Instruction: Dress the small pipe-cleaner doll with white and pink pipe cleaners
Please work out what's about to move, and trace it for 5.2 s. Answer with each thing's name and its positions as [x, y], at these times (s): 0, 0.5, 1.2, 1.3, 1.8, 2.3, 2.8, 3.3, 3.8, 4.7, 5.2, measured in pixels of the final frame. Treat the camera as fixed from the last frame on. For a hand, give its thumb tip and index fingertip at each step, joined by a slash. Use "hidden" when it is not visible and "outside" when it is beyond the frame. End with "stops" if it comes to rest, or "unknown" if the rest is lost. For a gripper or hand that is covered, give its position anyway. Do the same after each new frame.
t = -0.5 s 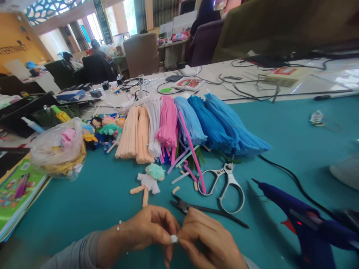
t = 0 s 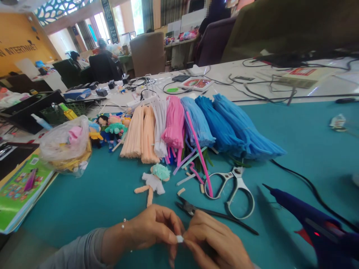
white pipe-cleaner ring: [179, 238] [179, 237] [179, 237] [179, 237] [185, 243] [185, 245] [185, 245] [186, 243] [185, 242] [186, 241] [184, 238]
left hand: [177, 238]/[176, 235] [177, 239]/[175, 235] [179, 238]/[174, 235] [179, 239]/[173, 235] [180, 250]/[177, 246] [180, 250]/[176, 247] [180, 250]/[177, 246] [183, 248]/[177, 242] [181, 246]/[177, 241] [182, 246]/[177, 242] [184, 241]/[175, 235]
right hand: [188, 230]/[187, 245] [187, 229]/[185, 243] [186, 229]/[184, 241] [187, 231]/[184, 242] [184, 238]/[188, 246] [187, 240]/[190, 252] [191, 241]/[193, 253] [188, 240]/[191, 250] [188, 238]/[191, 249] [188, 238]/[191, 248] [187, 234]/[186, 241]

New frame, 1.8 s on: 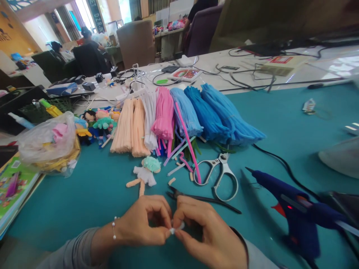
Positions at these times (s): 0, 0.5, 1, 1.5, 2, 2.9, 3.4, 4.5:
white pipe-cleaner ring: [176, 229] [175, 230] [175, 230] [176, 228] [176, 227] [177, 226] [175, 224] [175, 219]
left hand: [171, 235]/[167, 232] [171, 236]/[167, 233] [171, 235]/[168, 233] [174, 233]/[168, 229] [172, 231]/[168, 228] [173, 232]/[168, 228] [174, 227]/[166, 223] [171, 217]/[169, 220]
right hand: [174, 224]/[178, 231] [178, 226]/[180, 236] [181, 225]/[182, 237] [179, 225]/[181, 234] [178, 224]/[181, 233] [178, 223]/[181, 233] [177, 220]/[177, 227] [172, 211]/[181, 220]

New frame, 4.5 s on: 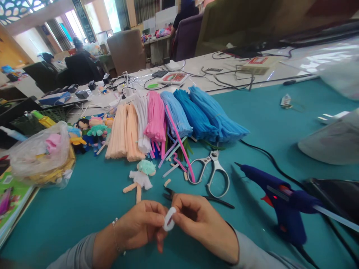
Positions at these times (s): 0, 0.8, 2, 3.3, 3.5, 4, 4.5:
white pipe-cleaner ring: [169, 219] [169, 225] [170, 227] [172, 225] [169, 216] [167, 217] [170, 220]
left hand: [165, 218]/[164, 221] [168, 225]/[165, 227] [166, 227]/[164, 229] [167, 223]/[163, 221] [164, 214]/[162, 216] [163, 212]/[162, 216] [166, 215]/[164, 221]
right hand: [165, 212]/[176, 220] [168, 218]/[179, 224] [173, 221]/[181, 227] [167, 204]/[173, 221] [167, 202]/[170, 218] [165, 207]/[168, 216] [167, 209]/[171, 216]

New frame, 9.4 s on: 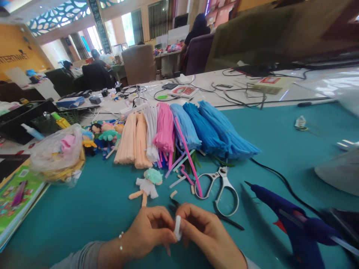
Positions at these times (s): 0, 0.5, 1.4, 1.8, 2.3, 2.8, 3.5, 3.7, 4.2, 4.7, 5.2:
white pipe-cleaner ring: [178, 228] [180, 216] [178, 211] [179, 209] [177, 203] [178, 202] [176, 203] [177, 204] [181, 212] [182, 213] [185, 223]
mint-haired pipe-cleaner doll: [147, 187] [148, 186] [156, 191] [163, 202] [163, 200] [164, 202] [164, 205] [165, 205] [167, 208] [167, 208] [170, 215]
left hand: [175, 232]/[172, 229] [139, 180]/[139, 177] [153, 189]/[142, 187] [160, 200]/[148, 196] [158, 199]/[149, 197] [161, 203]/[155, 192] [163, 207]/[158, 200] [164, 208]/[159, 198] [165, 208]/[163, 196] [164, 210]/[162, 197] [167, 215]/[166, 200]
right hand: [172, 217]/[179, 226] [176, 204]/[179, 211] [177, 202]/[180, 205] [178, 201]/[177, 201] [176, 206]/[170, 194] [175, 206]/[174, 200] [176, 207]/[173, 201] [177, 206]/[171, 199] [181, 217]/[177, 203] [184, 213]/[187, 210] [183, 211]/[184, 211]

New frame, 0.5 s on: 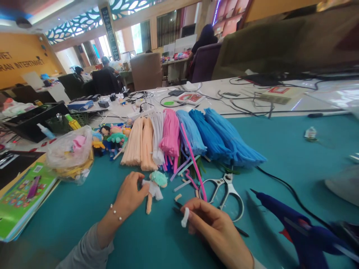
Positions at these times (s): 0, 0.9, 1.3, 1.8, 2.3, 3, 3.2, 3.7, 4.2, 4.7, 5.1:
white pipe-cleaner ring: [185, 217] [183, 213] [184, 210] [182, 206] [183, 204] [181, 205] [182, 206] [186, 213] [187, 214] [189, 224] [187, 218]
mint-haired pipe-cleaner doll: [153, 189] [162, 193] [169, 204] [168, 202] [169, 204] [170, 207] [170, 207] [172, 209] [172, 210] [176, 217] [175, 214]
left hand: [145, 183]/[144, 179] [159, 191]/[148, 188] [165, 201]/[154, 197] [164, 200]/[155, 198] [167, 204]/[160, 194] [169, 208]/[163, 202] [170, 209]/[164, 200] [170, 209]/[168, 198] [169, 211]/[167, 199] [173, 216]/[171, 202] [171, 214]/[169, 200]
right hand: [182, 205]/[183, 213] [182, 204]/[185, 208] [183, 202]/[182, 204] [181, 207]/[175, 197] [180, 208]/[179, 202] [181, 209]/[178, 204] [182, 208]/[176, 201] [186, 217]/[182, 205] [189, 214]/[192, 212] [188, 212]/[189, 213] [188, 214]/[188, 216]

